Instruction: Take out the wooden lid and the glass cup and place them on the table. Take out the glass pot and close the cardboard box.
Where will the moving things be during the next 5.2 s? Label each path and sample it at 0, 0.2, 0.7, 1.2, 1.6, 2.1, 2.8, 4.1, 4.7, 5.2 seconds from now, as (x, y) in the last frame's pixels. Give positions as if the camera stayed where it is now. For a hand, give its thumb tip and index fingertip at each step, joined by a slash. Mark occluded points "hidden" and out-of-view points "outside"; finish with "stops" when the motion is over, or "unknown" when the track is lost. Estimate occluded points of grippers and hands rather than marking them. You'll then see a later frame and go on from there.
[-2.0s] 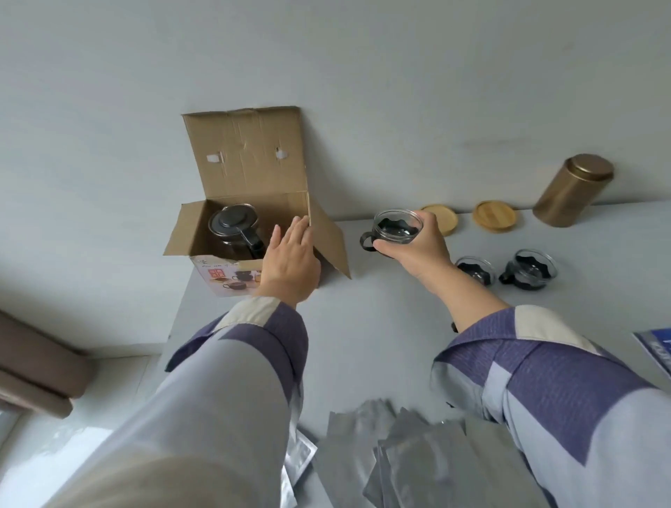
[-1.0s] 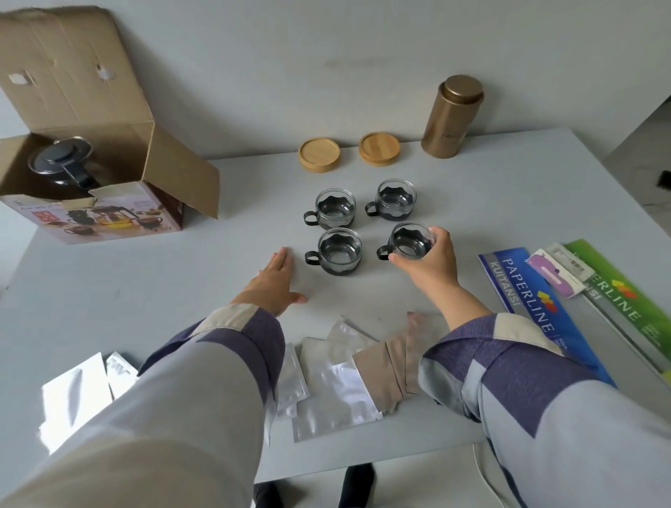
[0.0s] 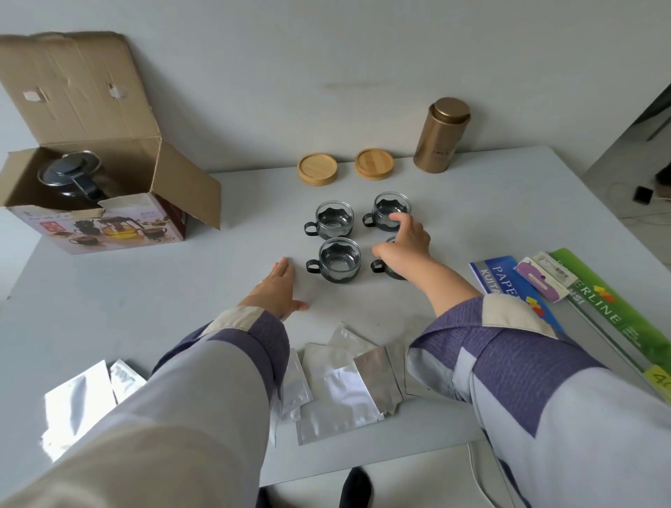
glass teapot with black lid: (74, 177) (74, 177) (74, 177) (74, 177) (74, 179) (100, 114) (211, 173) (178, 174) stops
red printed cardboard box: (100, 197) (100, 197) (100, 197) (100, 197) (100, 197) (100, 197) (100, 197) (42, 209) (66, 209) (71, 206)
left hand: (306, 303)/(287, 257) (293, 297)/(281, 258) (110, 234)/(106, 199) (12, 193)/(9, 179) (23, 205)/(26, 189) (19, 212)/(23, 195) (18, 209)/(22, 195) outside outside outside/(0, 181)
right hand: (380, 249)/(392, 216) (354, 245)/(360, 213) (212, 209)/(216, 189) (73, 182)/(97, 190) (90, 188)/(106, 202) (112, 116)/(140, 129) (224, 179)/(244, 187) (146, 189)/(152, 177) (81, 202)/(91, 179) (85, 192)/(108, 175)

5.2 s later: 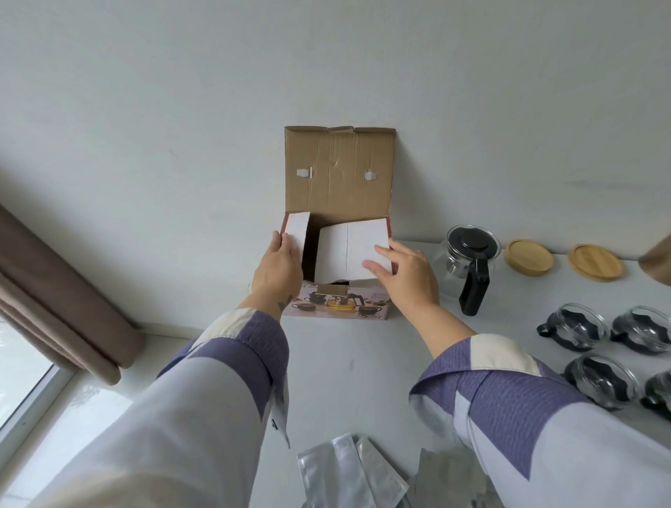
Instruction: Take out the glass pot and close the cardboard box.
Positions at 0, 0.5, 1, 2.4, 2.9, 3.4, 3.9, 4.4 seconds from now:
left hand: (290, 243)/(286, 231) (285, 256)/(278, 230) (296, 257)/(282, 234) (283, 267)/(285, 254) (292, 266)/(297, 252) (292, 266)/(296, 250) (292, 267)/(298, 252) (285, 265)/(275, 257)
right hand: (366, 259)/(377, 243) (386, 202)/(401, 190) (403, 216)/(404, 194) (391, 276)/(381, 259) (348, 287)/(352, 284) (344, 289)/(343, 287) (345, 278)/(343, 275) (391, 260)/(400, 256)

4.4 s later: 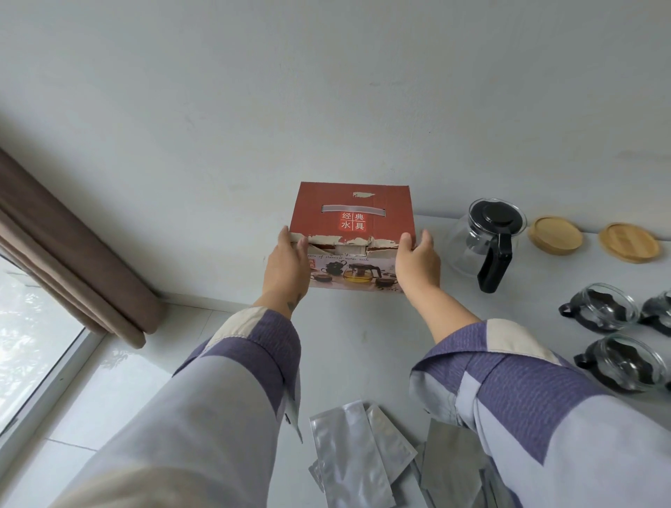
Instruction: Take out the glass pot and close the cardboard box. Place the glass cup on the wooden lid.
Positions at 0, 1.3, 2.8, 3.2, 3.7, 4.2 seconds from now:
red printed cardboard box: (352, 235) (351, 205) stops
round wooden lid: (556, 234) (556, 234) (575, 237) (579, 266) (581, 271) (659, 278)
left hand: (301, 236)/(291, 228) (468, 228)/(482, 208) (550, 351)/(528, 278) stops
right hand: (409, 234)/(418, 230) (560, 186)/(537, 195) (572, 244)/(585, 243) (570, 278)/(595, 256) (555, 268)/(588, 260) (615, 344)/(646, 302)

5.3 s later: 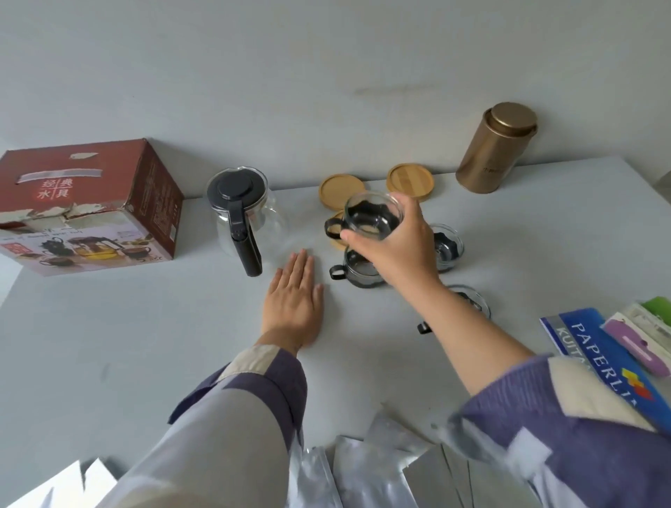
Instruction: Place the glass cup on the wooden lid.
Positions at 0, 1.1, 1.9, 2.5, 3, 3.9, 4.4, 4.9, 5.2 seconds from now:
glass cup with black handle: (371, 218) (343, 181) stops
glass cup with black handle: (363, 268) (363, 268) (367, 260) (353, 216) (353, 221) stops
round striped wooden lid: (410, 180) (410, 180) (410, 180) (410, 180) (410, 180) (410, 180) (411, 179) (417, 175) (442, 198)
left hand: (319, 279)/(308, 250) (314, 277)/(306, 249) (314, 278)/(306, 250) (315, 279)/(307, 251) (314, 280)/(306, 252) (390, 278)/(384, 248) (388, 282)/(382, 254) stops
right hand: (345, 231)/(388, 194) (337, 203)/(373, 171) (347, 275)/(386, 244) (333, 230)/(369, 201) (333, 246)/(384, 205) (435, 209)/(437, 184) (396, 198)/(431, 168) (397, 194)/(431, 168) (421, 221)/(447, 183)

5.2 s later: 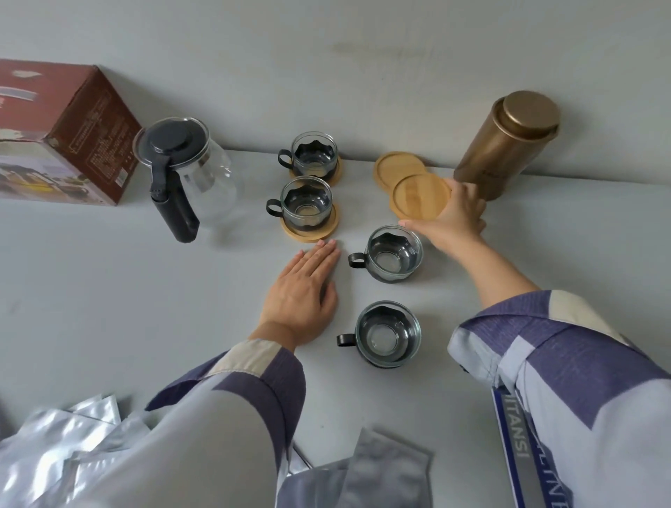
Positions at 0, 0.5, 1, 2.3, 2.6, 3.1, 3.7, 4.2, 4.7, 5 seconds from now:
glass cup with black handle: (387, 334) (387, 334) (387, 334) (438, 241) (421, 171) (409, 162) stops
glass cup with black handle: (394, 253) (394, 253) (394, 253) (394, 253) (394, 253) (394, 253) (394, 253) (400, 258) (422, 211) (420, 214)
round striped wooden lid: (419, 198) (412, 217) (409, 226) stops
right hand: (397, 219)/(440, 181) (411, 243)/(440, 194) (419, 249)/(442, 206) (411, 267)/(449, 221) (395, 189)/(425, 166) (385, 178)/(429, 146) (377, 290)/(423, 247) (373, 277)/(417, 250) (397, 227)/(433, 202) (390, 239)/(448, 198)

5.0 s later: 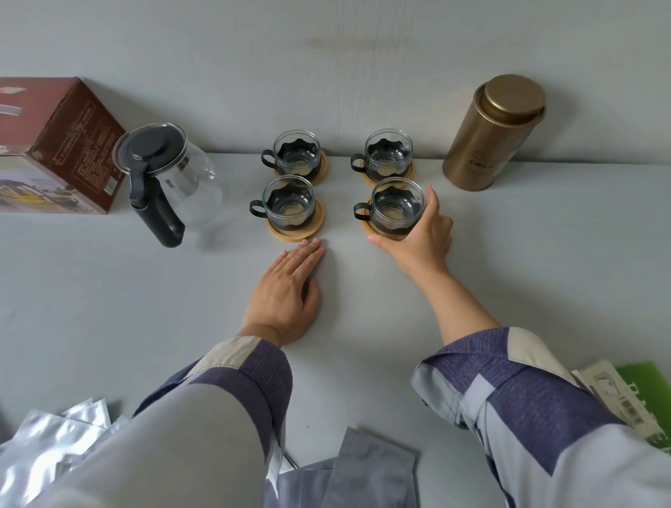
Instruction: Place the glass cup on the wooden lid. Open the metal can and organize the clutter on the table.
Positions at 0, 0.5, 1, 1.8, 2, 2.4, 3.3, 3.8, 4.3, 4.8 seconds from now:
bronze metal can lid: (514, 97) (514, 97) (514, 97) (507, 90) (508, 83) (580, 124) (480, 215) (485, 223) stops
bunch of silver foil pouches: (356, 474) (356, 474) (356, 474) (356, 474) (356, 474) (356, 474) (356, 474) (356, 474) (308, 456) (271, 456)
left hand: (316, 277)/(321, 245) (315, 278)/(320, 246) (441, 188)/(433, 157) (516, 144)/(474, 100) (515, 144)/(474, 101) (526, 148)/(465, 96) (521, 114)/(462, 68) (405, 247)/(384, 210) outside/(229, 420) outside/(214, 433)
right hand: (368, 234)/(428, 189) (399, 262)/(435, 214) (537, 124)/(528, 99) (498, 95)/(494, 67) (496, 85)/(490, 61) (564, 122)/(569, 102) (460, 232)/(483, 198) (437, 320)/(461, 270) outside/(399, 455) outside/(320, 438)

